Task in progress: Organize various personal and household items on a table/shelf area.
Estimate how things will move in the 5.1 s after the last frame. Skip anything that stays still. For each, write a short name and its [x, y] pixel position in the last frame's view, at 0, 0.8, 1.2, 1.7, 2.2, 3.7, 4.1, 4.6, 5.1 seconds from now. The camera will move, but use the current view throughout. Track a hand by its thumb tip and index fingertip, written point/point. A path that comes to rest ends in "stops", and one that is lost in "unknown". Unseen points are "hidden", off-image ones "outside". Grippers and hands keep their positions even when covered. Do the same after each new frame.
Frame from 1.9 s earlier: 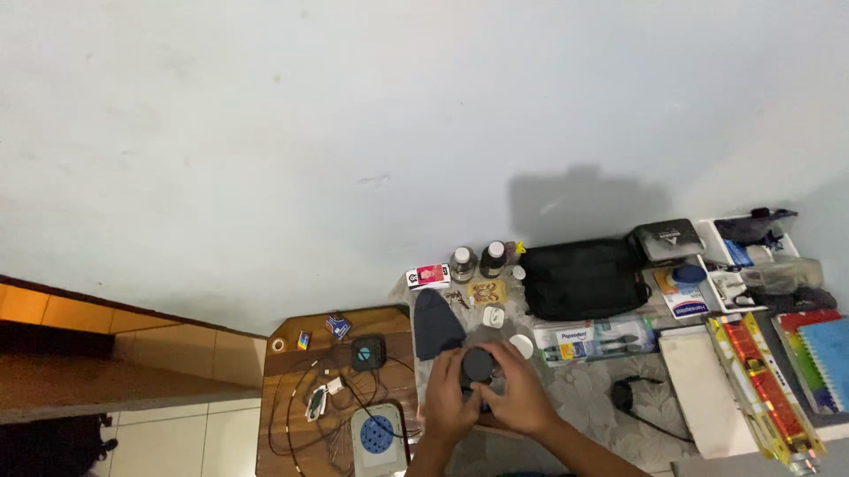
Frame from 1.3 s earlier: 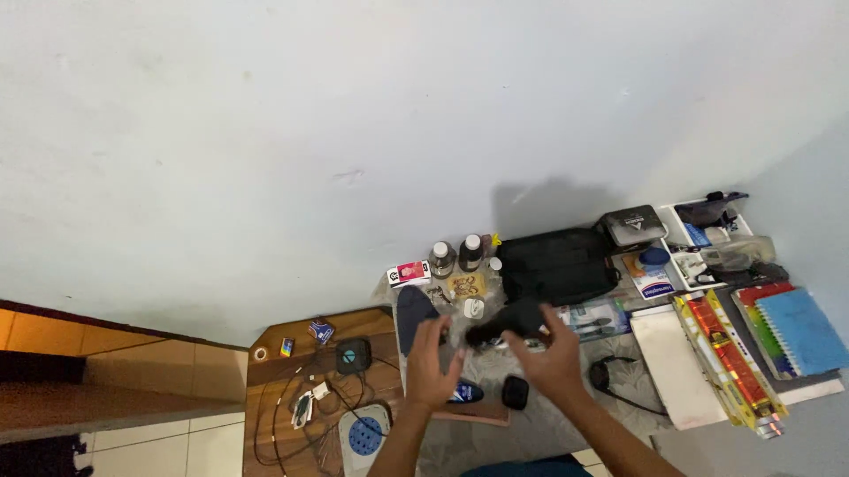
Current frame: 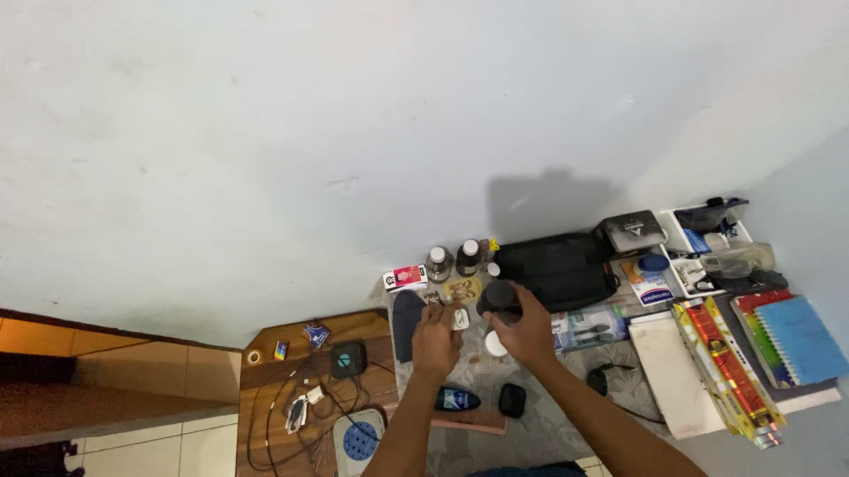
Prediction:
small white square container: [459, 319] [452, 336] [442, 341] [430, 341] [450, 355] [491, 331] stops
dark jar with wide white lid: [495, 344] [483, 343] [470, 334] [457, 318] [453, 306] stops
blue roll-on deodorant: [458, 399] [458, 399] [458, 399] [458, 399] [458, 399] [458, 399] [443, 395] [454, 348] [454, 342]
left hand: [457, 333]/[457, 308] [454, 346]/[447, 324] [443, 355]/[438, 330] [437, 349]/[423, 330] [452, 369]/[442, 343] [415, 353]/[403, 315] [411, 356]/[399, 324] [424, 363]/[424, 332] [441, 325]/[445, 292]
right hand: [486, 316]/[506, 281] [475, 357]/[485, 335] [462, 344]/[470, 320] [448, 330]/[461, 313] [471, 350]/[474, 331] [475, 390]/[486, 358] [455, 406]/[456, 379] [454, 356]/[463, 335] [451, 351]/[455, 323]

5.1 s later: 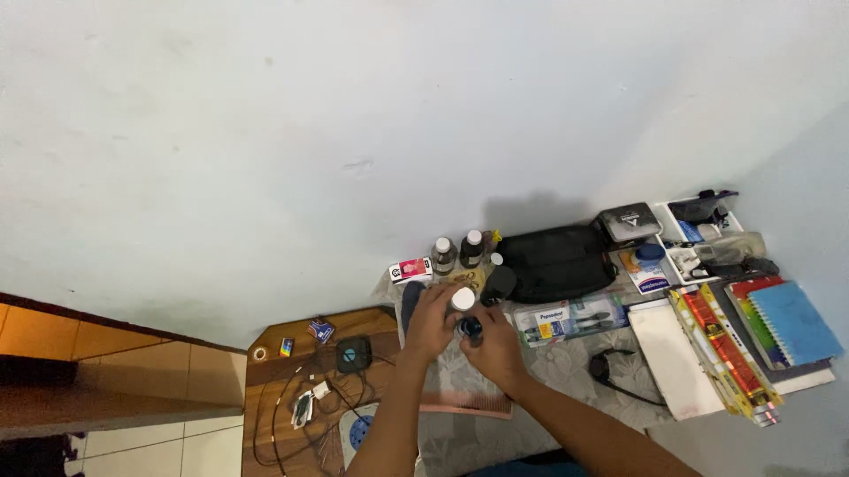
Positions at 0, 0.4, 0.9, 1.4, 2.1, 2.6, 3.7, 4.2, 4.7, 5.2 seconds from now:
pink comb: [462, 408] [462, 408] [462, 408] [462, 403] [461, 404] [463, 408] [475, 368] [474, 371] [478, 366] [468, 363]
black earbud case: hidden hidden hidden hidden hidden [516, 381] [539, 378] [546, 371] [558, 374] [572, 379]
left hand: [456, 315]/[459, 283] [454, 313]/[465, 290] [432, 349]/[427, 324] [449, 416]/[440, 376] [453, 414]/[446, 384] [448, 421]/[444, 394] [467, 378]/[463, 359] [473, 382]/[464, 361] [495, 393]/[487, 374] [555, 405]/[554, 365]
right hand: [466, 340]/[469, 313] [465, 339]/[472, 310] [492, 352]/[498, 325] [462, 334]/[476, 304] [471, 349]/[489, 318] [513, 399]/[518, 362] [525, 392]/[547, 364] [533, 386]/[552, 352] [547, 393]/[561, 356] [586, 395]/[563, 359]

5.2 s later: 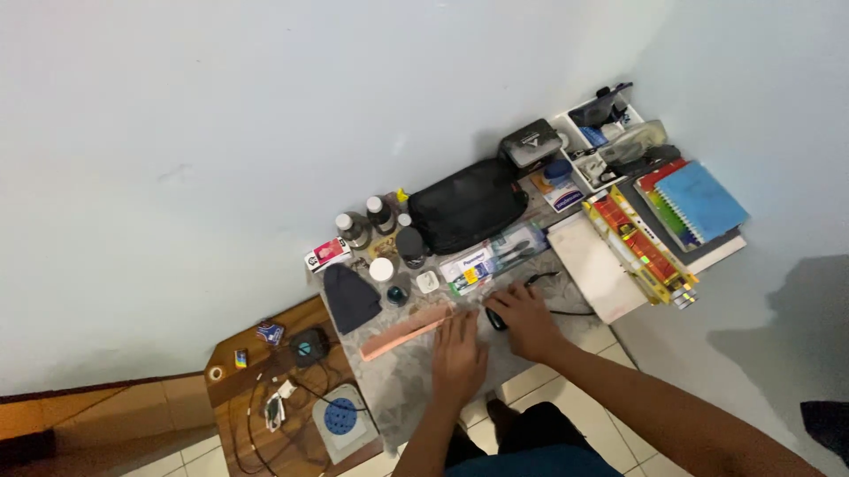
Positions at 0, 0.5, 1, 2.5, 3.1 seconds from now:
black sunglasses: [535, 286] [526, 295] [528, 300] [521, 314] hidden
left hand: [484, 347]/[474, 310] [506, 334]/[492, 299] [509, 333]/[494, 297] [430, 432]/[417, 410] [413, 431]/[403, 415]
right hand: [514, 329]/[487, 301] [523, 307]/[531, 290] [524, 313]/[530, 295] [425, 237]/[431, 233] [479, 267]/[482, 249]

